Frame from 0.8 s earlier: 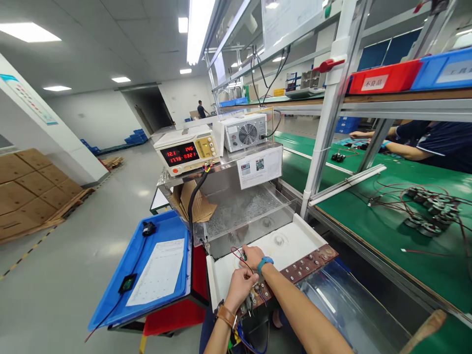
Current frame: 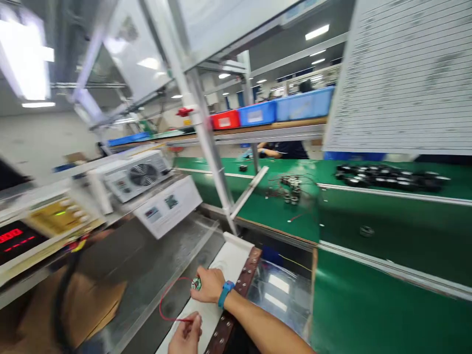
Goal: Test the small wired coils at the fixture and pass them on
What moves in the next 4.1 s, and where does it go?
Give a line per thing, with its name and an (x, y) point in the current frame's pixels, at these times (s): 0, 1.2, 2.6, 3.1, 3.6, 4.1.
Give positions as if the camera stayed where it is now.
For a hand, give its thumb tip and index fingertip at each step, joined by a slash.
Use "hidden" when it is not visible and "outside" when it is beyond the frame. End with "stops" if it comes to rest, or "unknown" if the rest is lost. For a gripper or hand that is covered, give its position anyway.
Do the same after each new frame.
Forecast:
small coil with red and black wires: (367, 231) (348, 224) (178, 338) (182, 332) stops
right hand: (192, 290)/(198, 276) (338, 226)/(334, 217) (185, 345)/(185, 330) (183, 347)/(184, 328) (183, 349)/(184, 330) (180, 345)/(181, 330)

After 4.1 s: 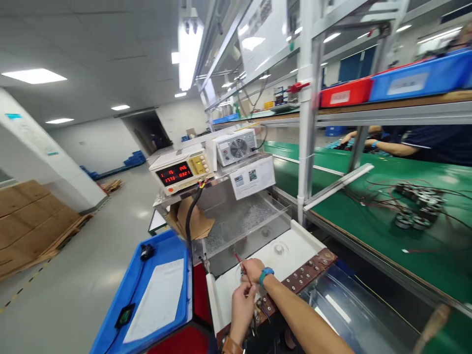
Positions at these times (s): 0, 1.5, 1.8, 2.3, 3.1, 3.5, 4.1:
small coil with red and black wires: hidden outside (425, 296) (232, 275) (233, 274) (239, 270) (241, 270)
left hand: (255, 283)/(255, 293) (304, 284)/(300, 276) (337, 307)/(316, 267) outside (242, 299)/(246, 291) (252, 287)/(252, 286) (255, 292)/(260, 293)
right hand: (242, 277)/(243, 269) outside (409, 288)/(386, 267) (239, 276)/(243, 268) stops

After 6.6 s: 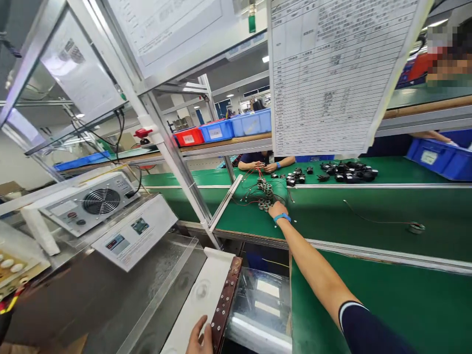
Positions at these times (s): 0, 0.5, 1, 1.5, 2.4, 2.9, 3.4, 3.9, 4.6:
small coil with red and black wires: (416, 228) (416, 228) (370, 218) outside outside outside outside outside outside
right hand: (270, 208)/(274, 207) (362, 214)/(370, 206) (368, 222)/(370, 214) (206, 342)/(189, 339) outside outside outside outside outside

